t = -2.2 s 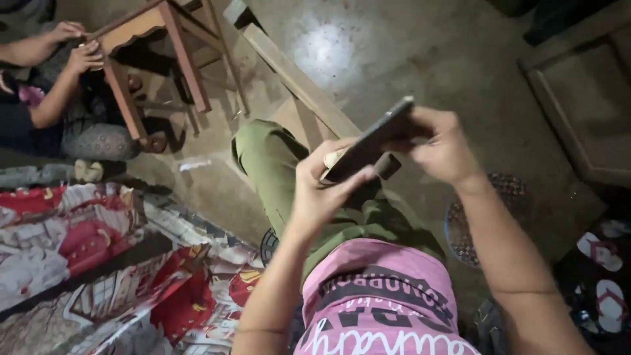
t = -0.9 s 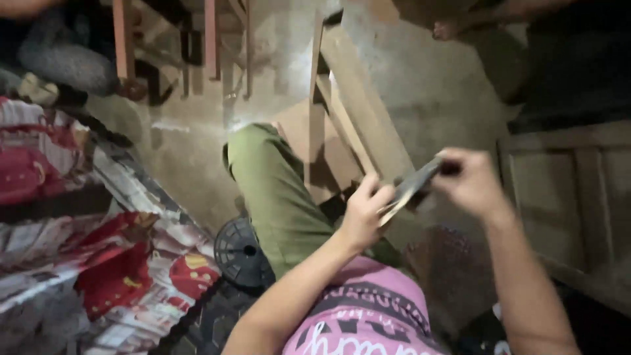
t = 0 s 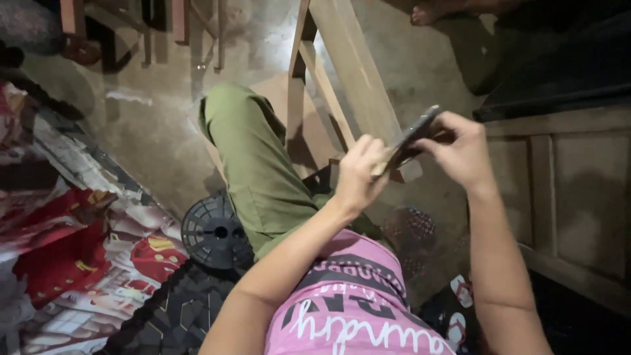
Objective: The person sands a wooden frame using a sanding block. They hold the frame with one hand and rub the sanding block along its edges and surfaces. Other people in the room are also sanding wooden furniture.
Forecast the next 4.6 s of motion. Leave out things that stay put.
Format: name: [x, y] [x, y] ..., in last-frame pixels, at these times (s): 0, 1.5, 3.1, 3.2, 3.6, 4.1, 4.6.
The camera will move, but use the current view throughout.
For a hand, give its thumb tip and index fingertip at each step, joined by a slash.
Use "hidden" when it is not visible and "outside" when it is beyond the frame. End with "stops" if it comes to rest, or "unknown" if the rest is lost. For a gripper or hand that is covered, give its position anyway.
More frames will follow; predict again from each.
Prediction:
dark gray sandpaper pad: [409, 140] [410, 152] [337, 112] [392, 160] [408, 144] [408, 155] [399, 170]
left hand: [388, 168]/[388, 154] [412, 163]/[395, 170] [272, 135]/[322, 121] [346, 164]/[357, 159] [408, 160]/[393, 178] [405, 166]/[390, 185] [403, 171]/[385, 186]
right hand: [416, 142]/[424, 131] [422, 154]/[440, 156] [507, 138]/[513, 137] [437, 150]/[452, 139] [399, 160]/[410, 157] [406, 155]/[410, 151] [404, 158]/[409, 155]

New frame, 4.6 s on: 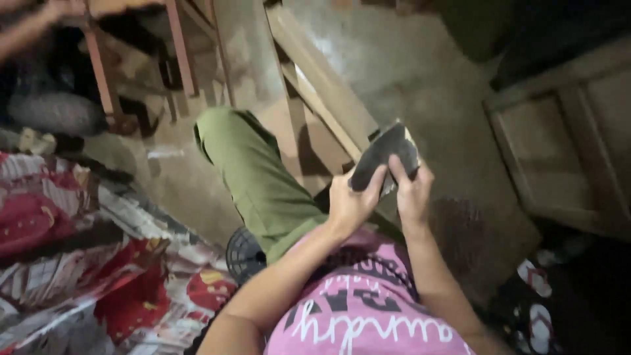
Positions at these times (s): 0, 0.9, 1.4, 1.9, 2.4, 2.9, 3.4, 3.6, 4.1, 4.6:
dark gray sandpaper pad: [386, 156] [384, 156] [368, 104] [382, 95] [329, 53] [343, 97] [346, 95] [338, 73] [360, 107] [348, 90]
left hand: [386, 156]/[376, 174] [386, 158]/[381, 176] [366, 112]/[362, 110] [370, 105]/[369, 121] [333, 60]/[331, 80] [345, 90]/[343, 107] [343, 94]/[343, 121] [339, 74]/[334, 91] [357, 101]/[339, 122] [356, 94]/[348, 106]
right hand: [391, 144]/[397, 140] [393, 150]/[399, 145] [374, 99]/[385, 66] [386, 90]/[387, 78] [332, 53]/[339, 40] [343, 93]/[352, 75] [345, 87]/[350, 69] [338, 69]/[342, 53] [355, 100]/[361, 82] [348, 85]/[349, 68]

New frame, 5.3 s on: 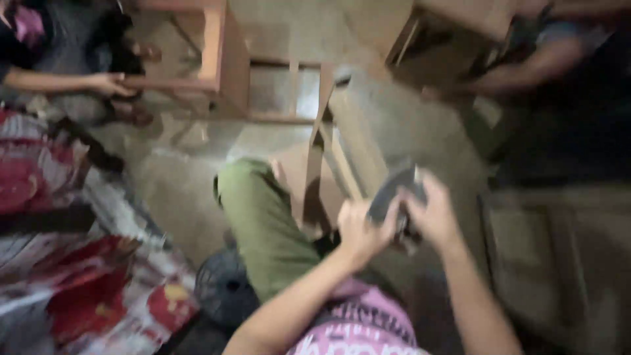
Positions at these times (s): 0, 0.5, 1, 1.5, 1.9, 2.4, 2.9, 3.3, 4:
dark gray sandpaper pad: [396, 194] [404, 185] [356, 109] [388, 192] [355, 113] [355, 103] [396, 194] [360, 119] [356, 106]
left hand: [399, 202]/[383, 223] [403, 201]/[385, 220] [361, 122]/[347, 136] [386, 192]/[372, 213] [359, 131]/[339, 143] [358, 116]/[349, 125] [392, 199]/[380, 220] [363, 142]/[353, 157] [364, 114]/[351, 116]
right hand: [397, 190]/[402, 181] [400, 188]/[409, 176] [362, 110]/[366, 98] [386, 187]/[393, 170] [357, 115]/[364, 103] [363, 106]/[362, 94] [392, 189]/[400, 182] [362, 124]/[369, 120] [363, 106]/[367, 101]

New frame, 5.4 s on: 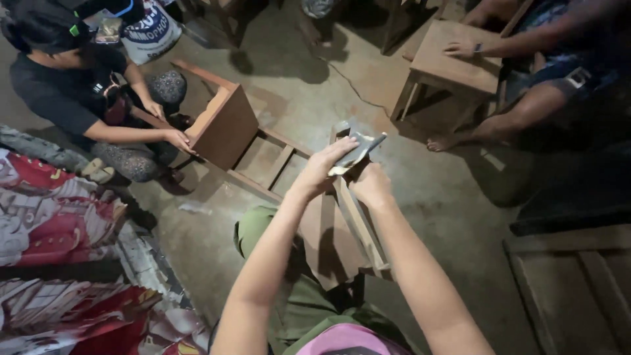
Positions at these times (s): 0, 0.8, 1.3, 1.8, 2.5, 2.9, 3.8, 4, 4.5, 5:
dark gray sandpaper pad: [357, 152] [359, 141] [345, 143] [354, 142] [336, 106] [349, 132] [343, 134] [340, 138] [345, 127] [344, 133]
left hand: [339, 167]/[358, 143] [339, 152]/[359, 136] [339, 149]/[351, 145] [325, 158]/[354, 139] [307, 143]/[326, 121] [328, 141]/[347, 126] [329, 143]/[343, 122] [330, 144]/[341, 124] [333, 137]/[342, 119] [338, 141]/[344, 122]

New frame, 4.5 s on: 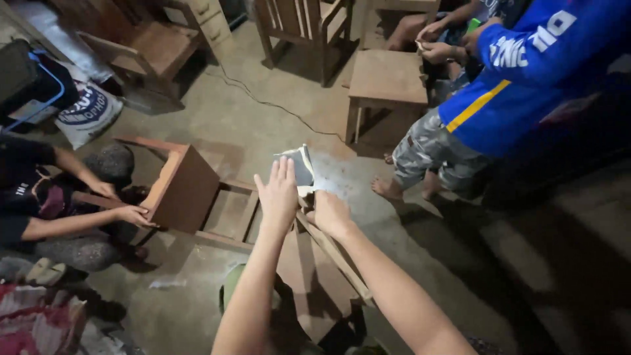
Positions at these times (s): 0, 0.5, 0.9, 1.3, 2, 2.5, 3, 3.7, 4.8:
dark gray sandpaper pad: [295, 170] [296, 176] [297, 180] [296, 166] [257, 181] [279, 170] [267, 157] [279, 170] [288, 165]
left hand: [286, 182]/[291, 162] [291, 185]/[292, 165] [293, 187]/[294, 171] [291, 176]/[294, 159] [263, 200]/[261, 169] [288, 184]/[294, 165] [267, 167]/[273, 152] [289, 190]/[293, 171] [296, 173]/[295, 171]

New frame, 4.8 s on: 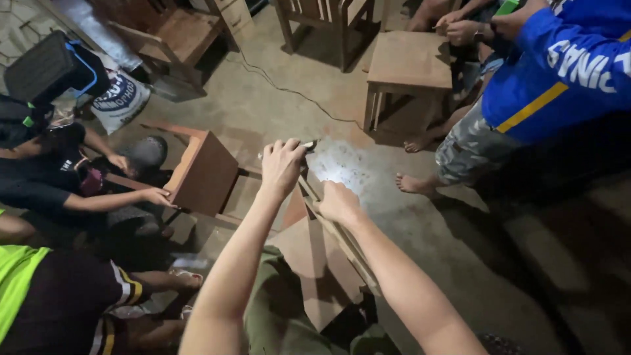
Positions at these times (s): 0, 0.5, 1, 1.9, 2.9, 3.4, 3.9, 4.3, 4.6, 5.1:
dark gray sandpaper pad: [294, 150] [282, 147] [295, 149] [294, 138] [289, 136] [278, 144] [274, 153] [266, 170] [281, 141] [279, 149]
left hand: [301, 158]/[301, 156] [281, 161]/[285, 148] [300, 170]/[298, 154] [301, 151]/[301, 141] [300, 147]/[295, 136] [288, 159]/[284, 146] [284, 162]/[280, 150] [274, 180]/[274, 166] [288, 158]/[290, 148] [290, 163]/[291, 154]
right hand: [312, 204]/[325, 193] [319, 208]/[324, 203] [309, 206]/[320, 193] [311, 204]/[320, 201] [315, 196]/[323, 187] [308, 197]/[319, 181] [302, 198]/[315, 181] stops

